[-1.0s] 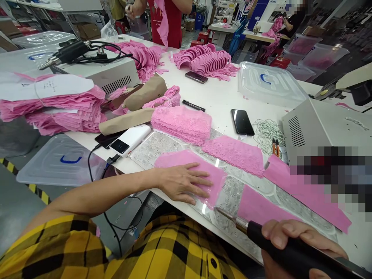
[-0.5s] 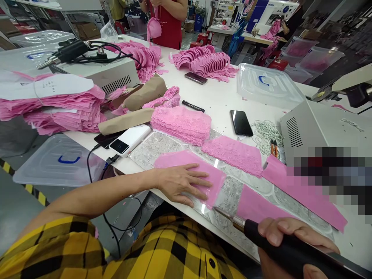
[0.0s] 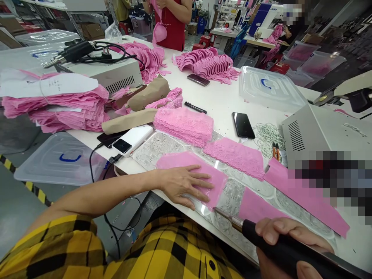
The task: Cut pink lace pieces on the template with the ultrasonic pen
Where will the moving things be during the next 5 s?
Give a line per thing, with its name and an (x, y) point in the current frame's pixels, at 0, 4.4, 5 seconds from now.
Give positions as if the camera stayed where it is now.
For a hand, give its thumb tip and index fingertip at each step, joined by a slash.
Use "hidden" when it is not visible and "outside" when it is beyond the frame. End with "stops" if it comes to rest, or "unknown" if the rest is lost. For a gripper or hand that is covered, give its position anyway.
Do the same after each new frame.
black ultrasonic pen with metal tip: (292, 253) hidden (194, 166)
left hand: (193, 212)/(208, 205) (153, 160)/(170, 164) (155, 161)/(170, 165)

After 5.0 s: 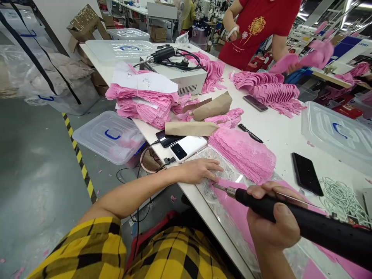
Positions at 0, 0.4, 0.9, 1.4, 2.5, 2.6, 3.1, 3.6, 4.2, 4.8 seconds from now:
black ultrasonic pen with metal tip: (296, 219) (293, 216) (305, 221) (306, 213) (337, 223) outside outside outside outside outside
left hand: (201, 173)/(217, 183) (202, 173)/(217, 183) (201, 172)/(215, 182) (200, 171)/(213, 182) (200, 170)/(211, 182) (204, 171)/(215, 182) (232, 192)/(236, 192) (232, 191)/(237, 192) (232, 191)/(237, 192) (260, 219)/(260, 216)
right hand: (275, 203)/(276, 192) (270, 201)/(271, 191) (275, 199)/(279, 192) (275, 192)/(279, 187) (295, 195)/(299, 191) (325, 203)/(329, 198) (328, 205)/(329, 200) (326, 204)/(327, 198) (319, 199)/(321, 200) outside

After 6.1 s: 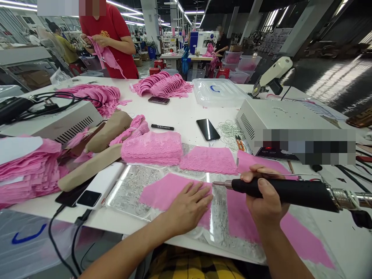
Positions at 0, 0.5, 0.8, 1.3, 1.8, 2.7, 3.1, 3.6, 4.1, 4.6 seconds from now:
black ultrasonic pen with metal tip: (289, 191) (286, 190) (291, 193) (292, 202) (287, 200) (281, 208) (264, 191) (243, 185) (246, 183) (242, 181)
left hand: (208, 207)/(212, 197) (208, 207)/(213, 197) (209, 212)/(214, 200) (210, 231)/(213, 214) (210, 234)/(213, 217) (209, 252)/(212, 234) (171, 213)/(176, 202) (168, 214)/(171, 202) stops
right hand: (259, 179)/(259, 173) (253, 179)/(255, 177) (259, 182)/(260, 177) (264, 194)/(261, 186) (259, 193)/(257, 188) (260, 205)/(254, 198) (243, 182)/(243, 175) (223, 177)/(226, 174) (226, 177)/(229, 173) (223, 176)/(226, 173)

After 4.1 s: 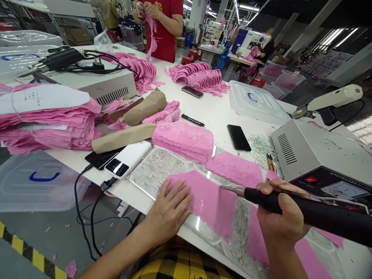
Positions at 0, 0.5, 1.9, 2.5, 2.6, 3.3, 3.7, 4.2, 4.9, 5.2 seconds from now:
black ultrasonic pen with metal tip: (307, 212) (303, 208) (248, 178) (244, 176) (246, 177) (244, 177) (238, 180) (235, 179) (237, 182) (269, 191)
left hand: (189, 207)/(194, 196) (188, 207)/(193, 196) (169, 204)/(173, 191) (178, 207)/(177, 187) (178, 207)/(177, 186) (179, 208)/(177, 186) (179, 209)/(177, 185) (175, 206)/(174, 187) (161, 209)/(165, 196) (161, 208)/(167, 196)
right hand: (277, 195)/(280, 192) (274, 193)/(278, 191) (224, 167)/(226, 163) (223, 167)/(225, 163) (225, 167)/(226, 162) (222, 168)/(224, 166) (215, 170)/(217, 166) (211, 170)/(214, 169) (217, 171)/(220, 165) (254, 179)/(254, 173)

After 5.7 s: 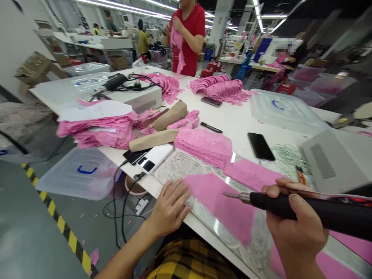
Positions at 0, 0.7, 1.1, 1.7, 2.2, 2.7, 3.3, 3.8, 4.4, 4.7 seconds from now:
black ultrasonic pen with metal tip: (311, 212) outside outside outside outside outside hidden hidden hidden hidden
left hand: (187, 205)/(193, 193) (285, 252)/(288, 241) (292, 264)/(290, 242) (292, 265)/(290, 242) (291, 264)/(290, 242) (289, 261)/(292, 242) (316, 278)/(315, 256) (318, 277)/(319, 253) (309, 269)/(315, 248) (301, 264)/(312, 247)
right hand: (289, 197)/(288, 190) outside outside outside outside outside unknown

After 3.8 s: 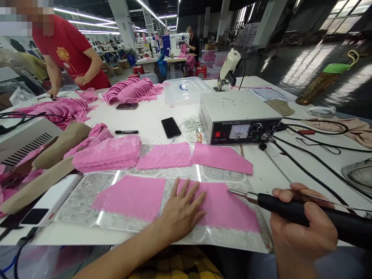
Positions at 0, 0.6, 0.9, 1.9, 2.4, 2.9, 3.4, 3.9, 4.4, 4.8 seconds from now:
black ultrasonic pen with metal tip: (315, 219) (317, 217) (320, 217) (319, 212) (315, 209) (299, 206) (334, 219) outside outside outside
left hand: (205, 211)/(205, 192) (201, 209)/(203, 191) (199, 209)/(202, 191) (237, 223)/(235, 199) (238, 225)/(236, 201) (238, 226)/(236, 201) (236, 225)/(237, 202) (240, 235)/(244, 214) stops
right hand: (306, 207)/(303, 199) (290, 201)/(292, 191) (294, 202)/(298, 193) (298, 201)/(303, 192) (287, 195)/(291, 186) (284, 196)/(290, 192) (309, 205)/(312, 198) outside (371, 249)/(368, 239) (371, 247)/(368, 237)

